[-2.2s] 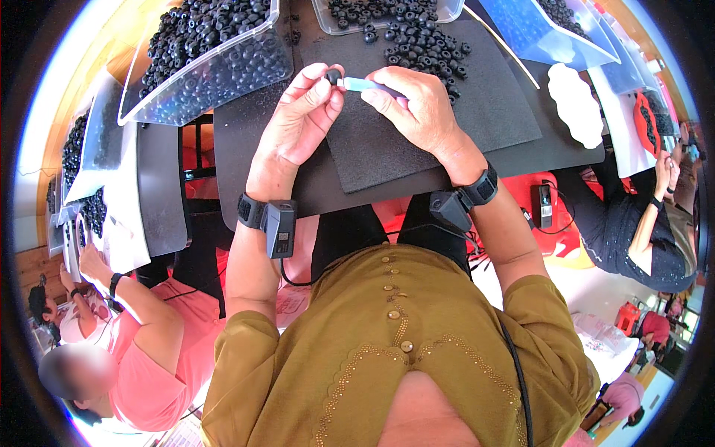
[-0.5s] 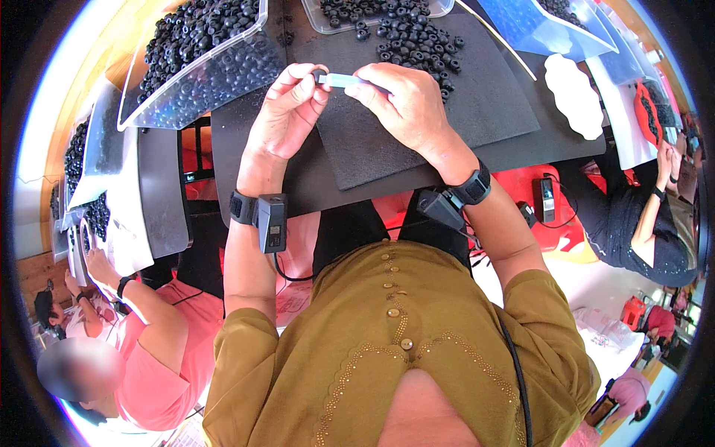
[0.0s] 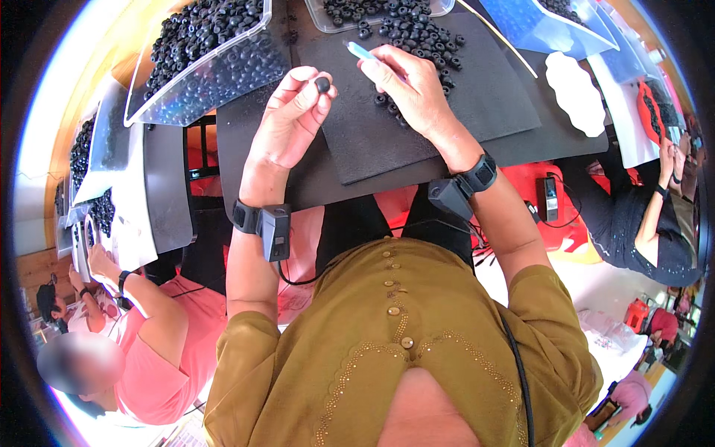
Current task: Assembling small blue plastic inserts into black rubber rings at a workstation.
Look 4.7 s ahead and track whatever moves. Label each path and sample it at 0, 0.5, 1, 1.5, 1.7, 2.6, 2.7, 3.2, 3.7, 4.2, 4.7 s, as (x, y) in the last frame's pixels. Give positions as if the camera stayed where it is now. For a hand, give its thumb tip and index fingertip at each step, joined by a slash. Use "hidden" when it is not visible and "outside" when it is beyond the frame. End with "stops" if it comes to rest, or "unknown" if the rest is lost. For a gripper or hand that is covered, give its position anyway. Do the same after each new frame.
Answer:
blue craft knife: (366, 57) (371, 73) (398, 54) (406, 53) (404, 51) (366, 79) (367, 77) (357, 86) (360, 88) (380, 72) (362, 81)
black rubber ring: (322, 85) (347, 89) hidden hidden hidden hidden hidden hidden hidden hidden hidden
black rubber ring: hidden hidden hidden hidden (351, 92) (349, 84) (350, 83) (349, 86) (347, 89) (346, 92) (319, 78)
left hand: (308, 90)/(312, 73) (335, 90)/(332, 76) (220, 11)/outside (381, 102)/(386, 84) (366, 100)/(369, 78) (345, 87)/(348, 66) (343, 85)/(345, 62) (340, 90)/(345, 69) (339, 89)/(344, 72) (335, 93)/(342, 81) (303, 84)/(312, 64)
right hand: (361, 67)/(364, 66) (353, 90)/(358, 80) (378, 58)/(384, 52) (390, 53)/(396, 47) (388, 54)/(394, 48) (355, 95)/(357, 76) (355, 95)/(356, 74) (353, 97)/(357, 79) (357, 98)/(360, 82) (358, 85)/(361, 81) (358, 90)/(363, 81)

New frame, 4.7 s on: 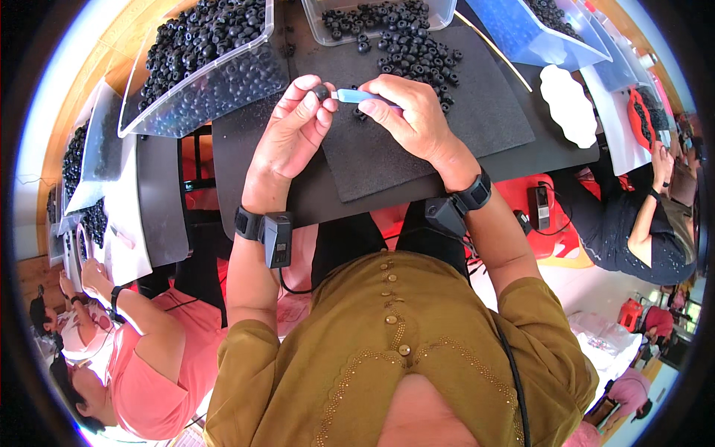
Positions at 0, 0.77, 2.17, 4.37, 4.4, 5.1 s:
blue craft knife: (364, 97) (360, 100) (390, 62) (356, 98) (355, 99) (380, 90)
black rubber ring: hidden hidden (356, 87) (322, 94) (322, 94) (359, 111)
left hand: (305, 99)/(314, 78) (308, 97)/(318, 83) (353, 88)/(354, 75) (310, 96)/(316, 88) (310, 96)/(314, 87) (347, 109)/(349, 101)
right hand: (360, 107)/(364, 97) (359, 108)/(365, 99) (389, 68)/(391, 66) (356, 106)/(362, 98) (356, 105)/(362, 98) (360, 108)/(368, 95)

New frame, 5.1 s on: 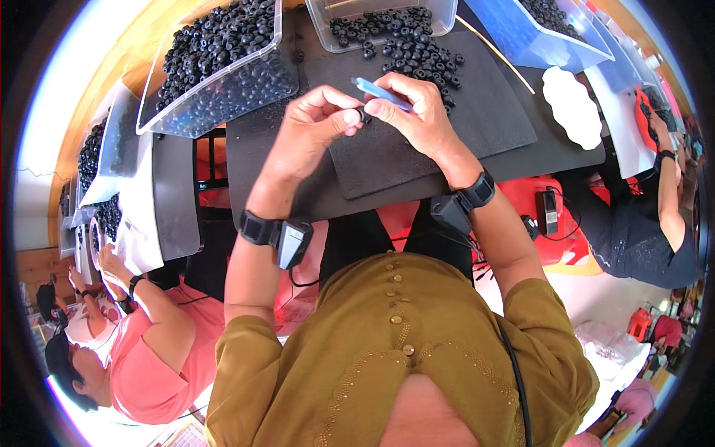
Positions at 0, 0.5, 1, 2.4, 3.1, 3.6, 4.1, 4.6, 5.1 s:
blue craft knife: (382, 94) (404, 75) (405, 77) (365, 103) (370, 83) (375, 95) (417, 69) (412, 69) (373, 96)
black rubber ring: (363, 117) (363, 117) (351, 101) (333, 93) (338, 110) (357, 106) hidden hidden hidden
black rubber ring: (380, 103) (380, 103) (380, 103) (380, 103) (380, 103) (380, 103) (380, 103) (364, 87) (328, 89)
left hand: (351, 112)/(353, 105) (324, 67)/(327, 47) (349, 100)/(356, 93) (319, 96)/(326, 86) (327, 110)/(333, 104) (344, 107)/(348, 100) (279, 29)/(277, 14) (363, 101)/(369, 83) (314, 92)/(323, 79)
right hand: (362, 111)/(371, 99) (386, 78)/(395, 75) (386, 76)/(396, 75) (360, 110)/(368, 103) (366, 88)/(373, 85) (357, 109)/(367, 98) (398, 68)/(403, 67) (395, 69)/(401, 69) (364, 104)/(370, 93)

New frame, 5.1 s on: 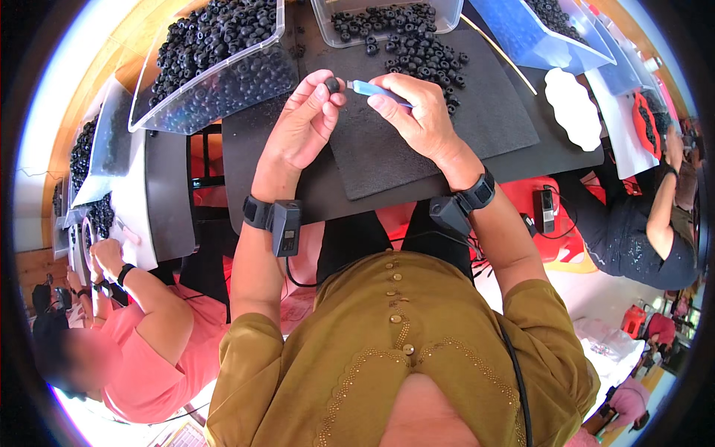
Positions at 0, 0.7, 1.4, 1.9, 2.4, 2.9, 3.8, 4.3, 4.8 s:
blue craft knife: (378, 93) (369, 97) (371, 96) (386, 80) (382, 93) (431, 57) (389, 84) (371, 99) (367, 100)
black rubber ring: (332, 85) (337, 86) (338, 90) (344, 100) (363, 105) hidden hidden hidden hidden
black rubber ring: hidden hidden hidden hidden hidden (399, 100) (335, 83) (330, 86) (335, 88)
left hand: (316, 88)/(326, 74) (320, 92)/(329, 76) (323, 90)/(332, 80) (329, 101)/(337, 94) (350, 104)/(356, 96) (271, 25)/(269, 6) (323, 87)/(331, 69) (314, 91)/(324, 74) (319, 93)/(327, 79)
right hand: (370, 101)/(374, 89) (364, 108)/(372, 97) (367, 105)/(372, 96) (375, 87)/(378, 81) (366, 107)/(366, 97) (413, 63)/(407, 59) (377, 88)/(381, 80) (365, 107)/(368, 98) (363, 110)/(369, 101)

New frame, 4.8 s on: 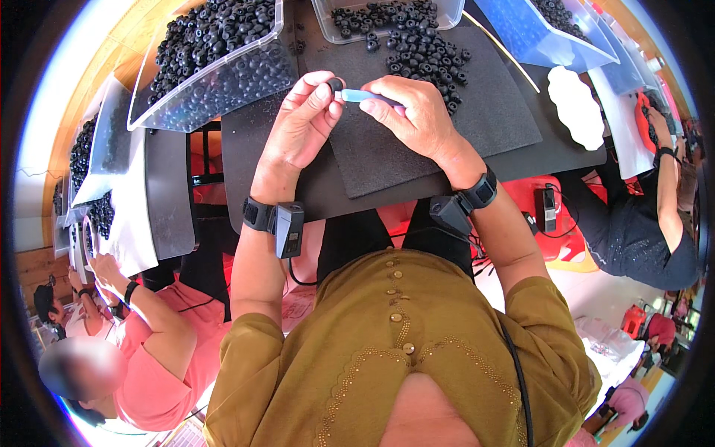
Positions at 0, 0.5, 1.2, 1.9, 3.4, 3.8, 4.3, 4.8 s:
blue craft knife: (368, 97) (368, 94) (368, 95) (377, 94) (430, 55) (392, 79) (372, 93) (366, 97)
black rubber ring: hidden hidden hidden hidden (394, 114) (338, 87) stops
left hand: (318, 90)/(326, 76) (320, 89)/(326, 80) (321, 89)/(322, 86) (327, 94)/(332, 92) (390, 122)/(393, 109) (331, 94)/(337, 78) (315, 90)/(324, 71) (315, 91)/(322, 76)
right hand: (363, 107)/(369, 98) (366, 103)/(370, 94) (365, 103)/(370, 97) (363, 108)/(356, 80) (411, 59)/(414, 48) (379, 84)/(380, 70) (366, 103)/(368, 93) (363, 106)/(367, 95)

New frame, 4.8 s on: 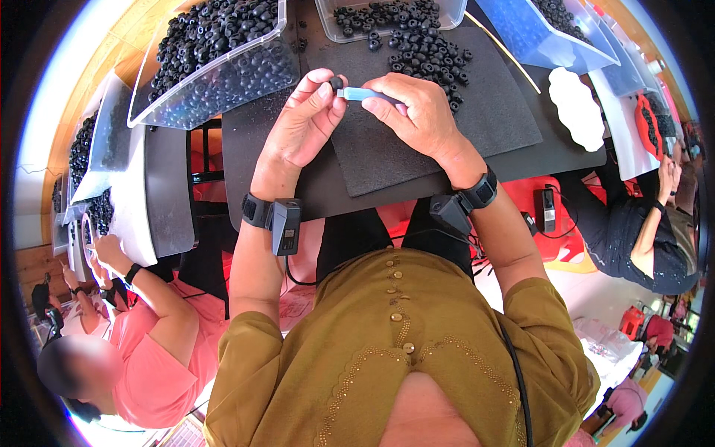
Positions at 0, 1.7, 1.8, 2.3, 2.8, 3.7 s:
blue craft knife: (369, 95) (379, 69) (379, 78) (406, 72) (445, 55) (395, 77)
black rubber ring: (336, 84) (350, 99) (351, 98) hidden hidden hidden
black rubber ring: hidden hidden hidden hidden (417, 109) (335, 80)
left hand: (317, 88)/(325, 74) (336, 103)/(344, 98) (340, 98)/(346, 92) (270, 36)/(266, 27) (406, 111)/(409, 97) (328, 85)/(334, 70)
right hand: (366, 104)/(369, 94) (377, 77)/(379, 75) (375, 84)/(375, 81) (384, 80)/(389, 70) (426, 53)/(425, 49) (379, 81)/(384, 70)

